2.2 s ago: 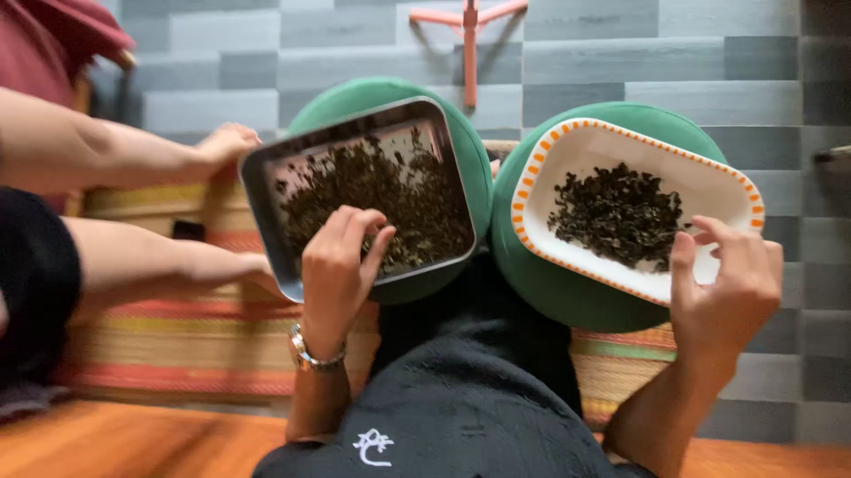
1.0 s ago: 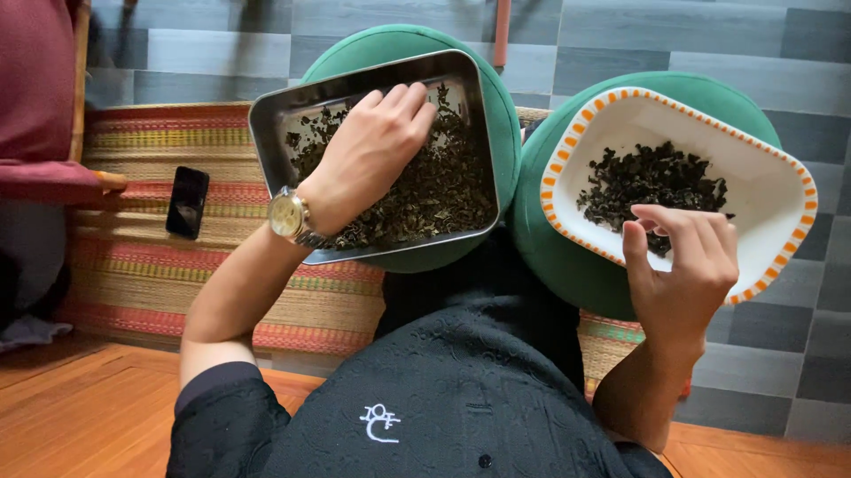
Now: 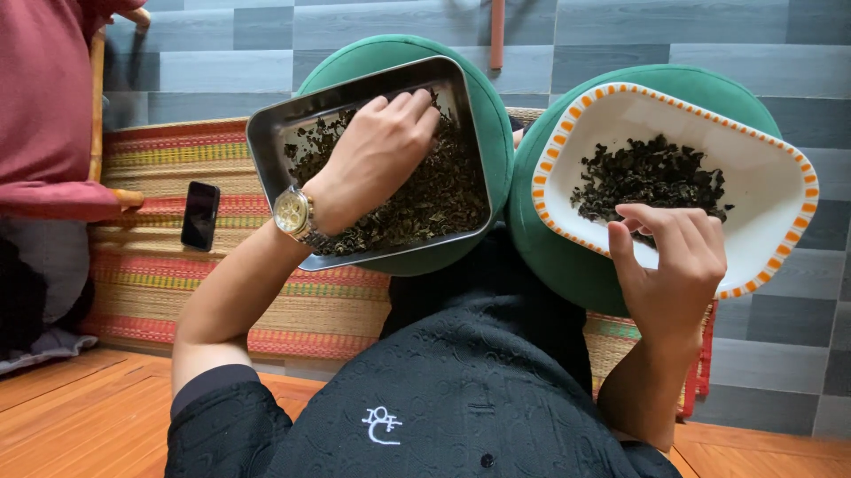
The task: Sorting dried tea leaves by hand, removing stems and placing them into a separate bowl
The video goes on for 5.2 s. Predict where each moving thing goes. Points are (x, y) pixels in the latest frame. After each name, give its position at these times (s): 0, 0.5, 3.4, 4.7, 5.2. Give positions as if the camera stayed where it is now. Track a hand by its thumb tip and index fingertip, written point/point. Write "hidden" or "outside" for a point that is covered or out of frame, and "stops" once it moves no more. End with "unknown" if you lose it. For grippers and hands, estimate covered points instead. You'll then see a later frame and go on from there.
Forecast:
left hand: (413, 127)/(421, 130) (414, 141)/(426, 139) (141, 219)/(143, 208) (159, 201)/(155, 194) unknown

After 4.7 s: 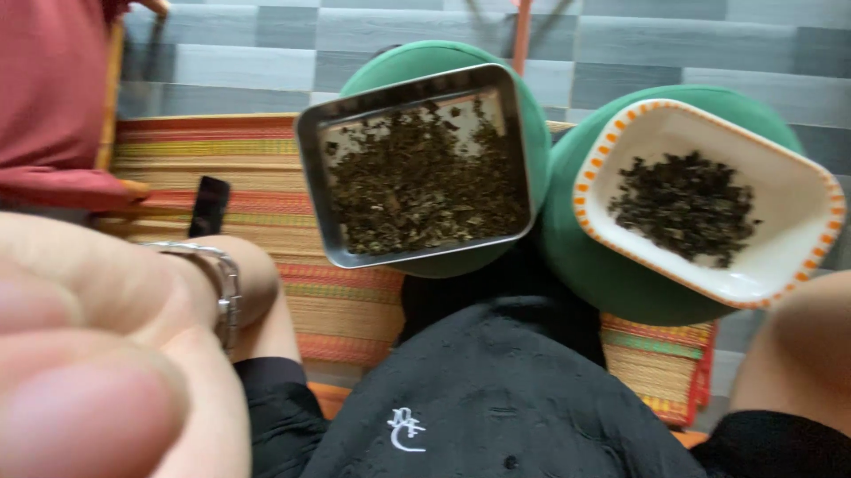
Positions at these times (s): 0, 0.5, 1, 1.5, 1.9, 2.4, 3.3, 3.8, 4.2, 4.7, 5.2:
small dried tea leaf piece: hidden hidden hidden hidden hidden hidden (451, 199) (460, 194) (470, 192) stops

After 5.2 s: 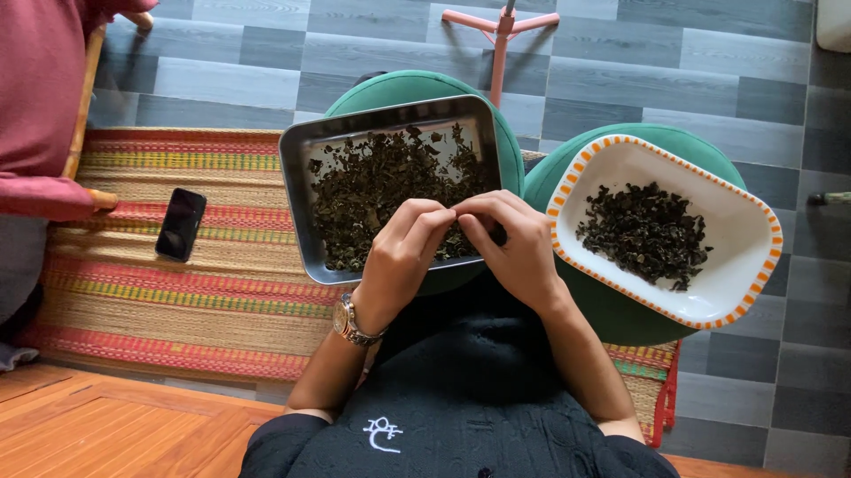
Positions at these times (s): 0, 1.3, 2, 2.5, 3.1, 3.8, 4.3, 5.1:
small dried tea leaf piece: (455, 212) (455, 234) (434, 270) hidden hidden hidden hidden hidden
left hand: (448, 213)/(455, 211) (456, 236)/(462, 231) (439, 259)/(421, 254) (453, 267)/(436, 270) (394, 235)/(386, 219) (406, 220)/(402, 221) (410, 211)/(413, 212) (428, 223)/(429, 221)
right hand: (459, 212)/(452, 209) (463, 231)/(448, 231) (443, 274)/(436, 273) (503, 259)/(502, 258) (685, 230)/(682, 238) (656, 236)/(664, 246) (651, 232)/(656, 250) (436, 228)/(437, 215)

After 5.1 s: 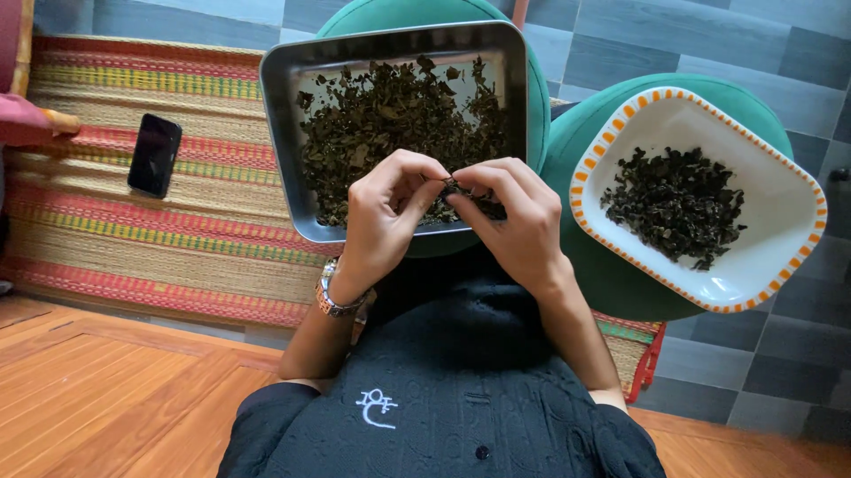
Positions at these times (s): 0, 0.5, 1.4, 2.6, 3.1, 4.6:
dark curled tea leaf with stem: (451, 185) (461, 185) (480, 186) (456, 231) (674, 222) hidden
left hand: (444, 180)/(445, 178) (454, 185)/(462, 175) (441, 182)/(441, 182) (456, 223)/(448, 226) (367, 153)/(364, 149) (443, 191)/(440, 194)
right hand: (452, 186)/(455, 171) (465, 179)/(465, 180) (483, 178)/(482, 181) (465, 232)/(456, 232) (687, 210)/(691, 217) (494, 210)/(492, 200)

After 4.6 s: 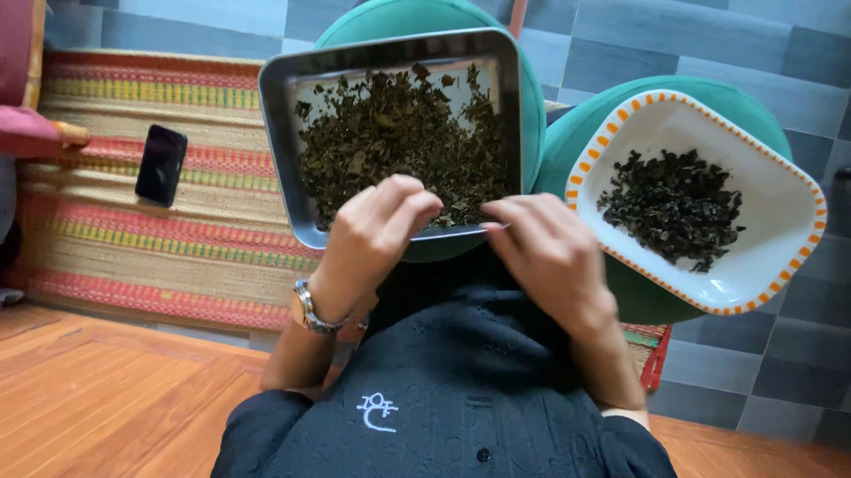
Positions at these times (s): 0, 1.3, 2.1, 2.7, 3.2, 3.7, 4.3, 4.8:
left hand: (437, 198)/(434, 201) (431, 203)/(436, 186) (442, 212)/(439, 145) (438, 197)/(437, 144) (439, 192)/(435, 150) (415, 185)/(429, 148) (409, 178)/(429, 148) (427, 177)/(434, 166)
right hand: (488, 216)/(485, 207) (581, 223)/(604, 196) (487, 189)/(474, 157) (462, 182)/(440, 148) (464, 182)/(444, 152) (470, 182)/(450, 146) (475, 180)/(453, 147) (457, 186)/(455, 174)

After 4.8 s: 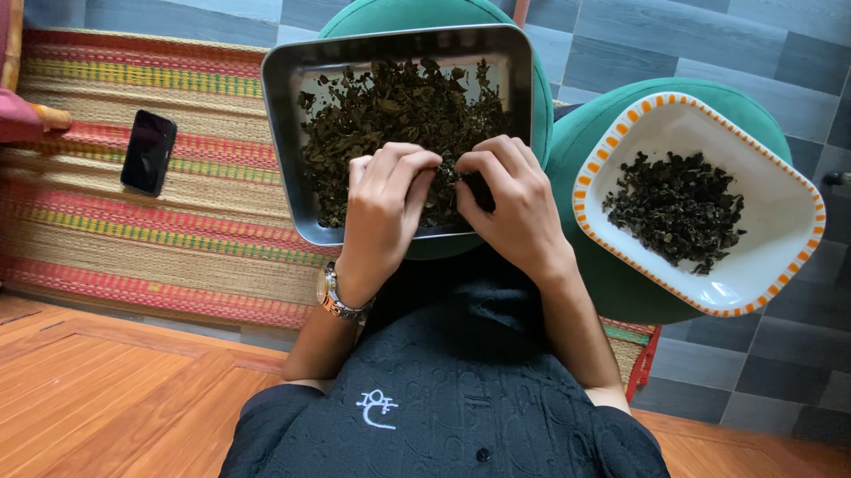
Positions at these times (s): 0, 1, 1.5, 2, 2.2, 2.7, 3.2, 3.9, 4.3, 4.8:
thin dried tea sprig: hidden hidden hidden hidden (433, 168) (443, 165) (447, 172) (455, 174) stops
left hand: (431, 170)/(439, 158) (433, 167)/(436, 170) (438, 172)/(441, 161) (435, 175)/(431, 165) (430, 174)/(433, 162) (433, 171)/(438, 166) (441, 169)/(444, 166) (447, 174)/(451, 167) (445, 172)/(446, 168) (447, 175)/(446, 176)
right hand: (460, 179)/(459, 167) (477, 181)/(475, 176) (709, 234)/(716, 237) (683, 229)/(692, 234) (652, 223)/(667, 228) (549, 209)/(553, 197) (458, 165)/(458, 168) (467, 167)/(463, 172) (594, 199)/(595, 202) (520, 198)/(524, 186)

